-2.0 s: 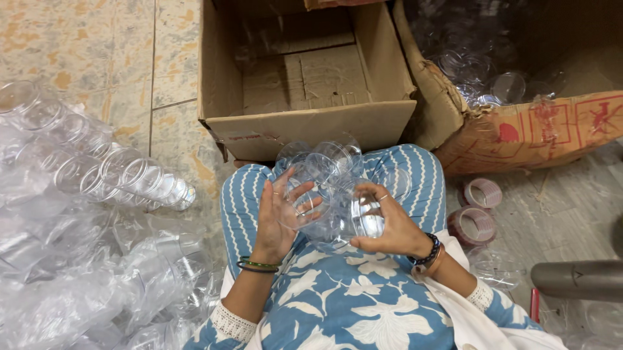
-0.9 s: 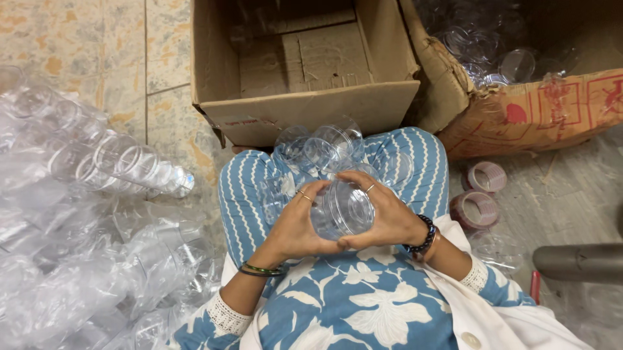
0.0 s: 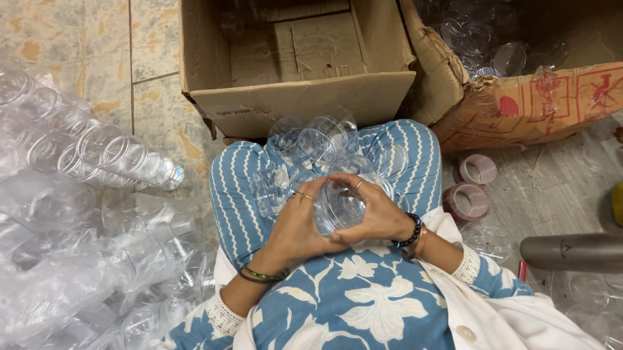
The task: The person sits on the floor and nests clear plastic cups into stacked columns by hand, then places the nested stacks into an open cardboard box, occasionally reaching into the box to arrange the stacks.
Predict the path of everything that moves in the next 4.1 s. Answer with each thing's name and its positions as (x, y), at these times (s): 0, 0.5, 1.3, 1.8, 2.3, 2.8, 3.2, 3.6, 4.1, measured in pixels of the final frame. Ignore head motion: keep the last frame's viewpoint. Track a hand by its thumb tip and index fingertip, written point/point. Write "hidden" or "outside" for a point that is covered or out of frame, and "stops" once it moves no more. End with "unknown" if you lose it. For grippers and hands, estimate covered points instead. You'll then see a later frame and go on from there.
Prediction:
clear plastic cup: (336, 209) (330, 208) (327, 213) (327, 214) (329, 217) (330, 224) (339, 221) (335, 200) (354, 183)
clear plastic lid: (346, 204) (344, 205) (344, 211) (344, 212) (343, 213) (341, 221) (353, 218) (352, 201) (377, 190)
left hand: (347, 241)/(324, 176) (345, 245)/(317, 176) (340, 250)/(320, 188) (338, 251)/(320, 189) (339, 255)/(322, 189) (340, 257)/(326, 188) (346, 259)/(330, 192) (340, 209)/(326, 163) (332, 166)/(340, 150)
right hand: (337, 236)/(330, 178) (343, 241)/(334, 180) (348, 246)/(333, 184) (346, 246)/(335, 185) (346, 250)/(327, 189) (338, 256)/(328, 194) (343, 247)/(330, 195) (343, 246)/(344, 172) (355, 221)/(370, 168)

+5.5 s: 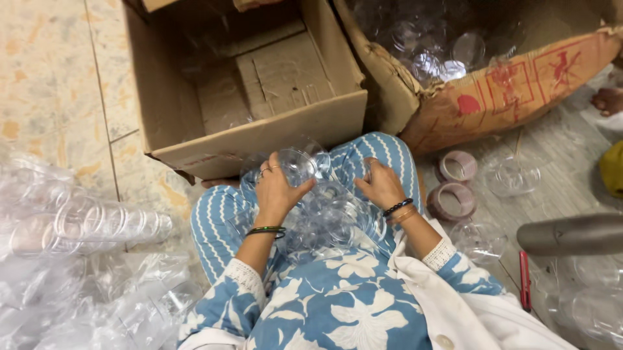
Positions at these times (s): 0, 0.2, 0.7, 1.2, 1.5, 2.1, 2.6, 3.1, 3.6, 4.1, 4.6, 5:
clear plastic cup: (292, 169) (276, 171) (274, 190) (277, 224) (248, 195) (262, 198) (285, 207) (287, 216) (289, 217) (301, 209) (427, 195) (510, 186)
clear plastic lid: (362, 170) (366, 167) (300, 172) (380, 120) hidden hidden hidden hidden hidden hidden hidden hidden
clear plastic lid: hidden hidden hidden hidden hidden (358, 166) (298, 206) (297, 218) (299, 219) (315, 208) (399, 200) (457, 194)
left hand: (312, 185)/(272, 156) (294, 180)/(256, 154) (277, 202)/(266, 171) (302, 239)/(257, 200) (224, 213)/(234, 180) (227, 194)/(263, 176) (262, 197)/(282, 176) (267, 207)/(280, 180) (270, 212)/(279, 180) (291, 212)/(283, 176) (244, 197)/(218, 182) (271, 190)/(256, 188)
right hand: (354, 179)/(365, 160) (375, 170)/(382, 154) (299, 213)/(299, 195) (422, 112)/(408, 133) (353, 185)/(360, 182) (359, 189)/(360, 141) (314, 237)/(305, 168) (320, 252)/(304, 183) (322, 252)/(309, 182) (323, 241)/(315, 172) (502, 172)/(564, 152) (477, 151)/(504, 141)

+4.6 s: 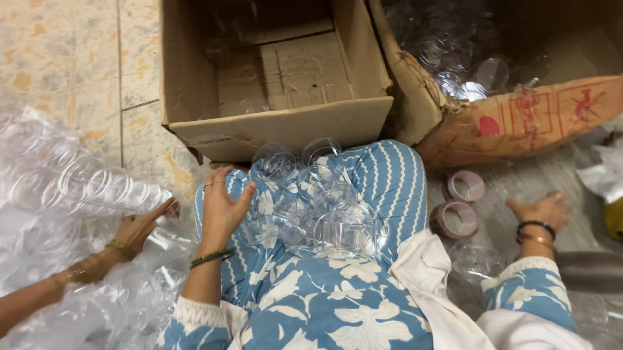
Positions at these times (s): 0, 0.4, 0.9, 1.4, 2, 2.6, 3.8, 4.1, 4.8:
clear plastic cup: (438, 209) (516, 213) stops
clear plastic lid: (414, 209) (469, 212) (529, 216) stops
clear plastic cup: (274, 161) (271, 164) (221, 184) (285, 193) (304, 204) (307, 212) stops
clear plastic lid: hidden hidden (362, 211) (373, 179) (328, 199) (328, 206) stops
left hand: (254, 184)/(229, 166) (278, 182)/(263, 178) (184, 192)/(204, 182) (307, 218)/(268, 164) (324, 233)/(293, 172) (331, 243)/(302, 178) (328, 238)/(304, 183) (325, 238)/(300, 175) (323, 243)/(301, 179)
right hand: (505, 199)/(568, 188) (486, 175)/(513, 169) (372, 221)/(373, 204) (382, 182)/(391, 172) (321, 233)/(322, 180) (324, 244)/(320, 181) (315, 236)/(324, 180) (325, 236)/(327, 178) (323, 240)/(321, 187)

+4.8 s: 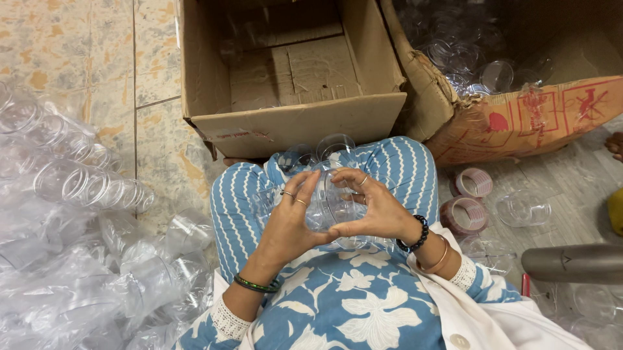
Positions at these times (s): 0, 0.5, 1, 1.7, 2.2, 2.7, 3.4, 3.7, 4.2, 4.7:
clear plastic cup: (326, 200) (255, 174) (242, 186) (242, 189) (247, 185) (243, 183) (233, 176) (376, 142) (523, 197) (549, 176)
clear plastic lid: (342, 197) (259, 169) (243, 181) (243, 185) (249, 181) (245, 178) (235, 171) (388, 143) (528, 194) (556, 174)
left hand: (337, 236)/(317, 172) (270, 204)/(245, 151) (268, 210)/(245, 168) (272, 217)/(246, 172) (279, 210)/(238, 170) (273, 208)/(235, 167) (270, 199)/(227, 158) (292, 199)/(252, 152) (245, 196)/(222, 177) (279, 183)/(261, 163)
right hand: (337, 232)/(335, 181) (266, 202)/(254, 148) (268, 208)/(248, 173) (265, 214)/(244, 176) (260, 206)/(246, 168) (259, 198)/(248, 164) (259, 177)/(254, 152) (403, 167)/(396, 128) (534, 188)/(528, 198) (448, 168)/(453, 162)

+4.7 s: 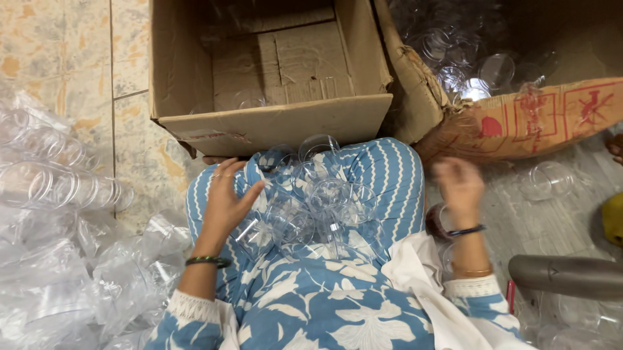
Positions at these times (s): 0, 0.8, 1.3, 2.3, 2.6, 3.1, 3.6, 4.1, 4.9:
clear plastic cup: (319, 153) (320, 149) (291, 195) (304, 234) (313, 244) (404, 194) (526, 193) (532, 179) (532, 179)
clear plastic lid: hidden hidden (316, 201) (321, 232) (324, 240) (415, 193) (535, 191) (538, 178) (538, 178)
clear plastic cup: (253, 236) (253, 236) (253, 236) (253, 236) (253, 236) (234, 256) (219, 271) (256, 234) (245, 193)
left hand: (262, 184)/(243, 163) (320, 160)/(302, 160) (312, 225)/(275, 158) (321, 270)/(301, 198) (329, 285)/(306, 206) (314, 255)/(293, 191) (224, 294)/(194, 260) (237, 222)/(227, 224) (204, 201)/(234, 170)
right hand: (442, 168)/(447, 162) (374, 199)/(388, 165) (327, 228)/(322, 166) (323, 264)/(328, 210) (320, 274)/(326, 223) (441, 195)/(416, 171) (534, 186)/(527, 189) (353, 182)/(354, 163) (314, 158)/(322, 152)

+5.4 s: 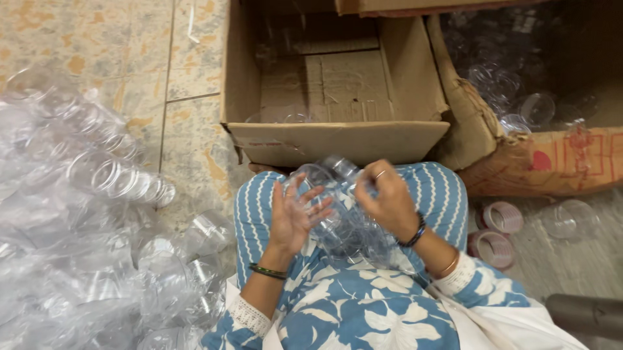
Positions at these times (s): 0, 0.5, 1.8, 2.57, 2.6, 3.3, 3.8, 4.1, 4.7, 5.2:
clear plastic cup: (310, 192) (335, 199) (500, 195) (616, 214) stops
clear plastic lid: (349, 173) (364, 202) (517, 196) outside stops
clear plastic cup: hidden hidden (320, 173) (320, 173) (320, 173) (316, 179) (292, 197) (329, 209) (345, 218) (350, 224)
clear plastic lid: hidden hidden hidden hidden hidden hidden (370, 203) (368, 192) (365, 213) (364, 220)
left hand: (273, 185)/(306, 176) (299, 184)/(322, 170) (386, 216)/(373, 174) (290, 188)/(290, 176) (289, 186)/(293, 173) (316, 180)/(297, 181) (259, 201)/(285, 174) (341, 238)/(310, 180) (353, 251)/(330, 187) (358, 255)/(338, 188)
right hand: (359, 186)/(367, 181) (351, 233)/(359, 175) (470, 216)/(486, 185) (554, 197)/(571, 207) (533, 191)/(549, 193) (401, 201)/(405, 192) (377, 205)/(378, 195) (377, 206)/(388, 194) (360, 250)/(359, 192) (354, 256)/(352, 188)

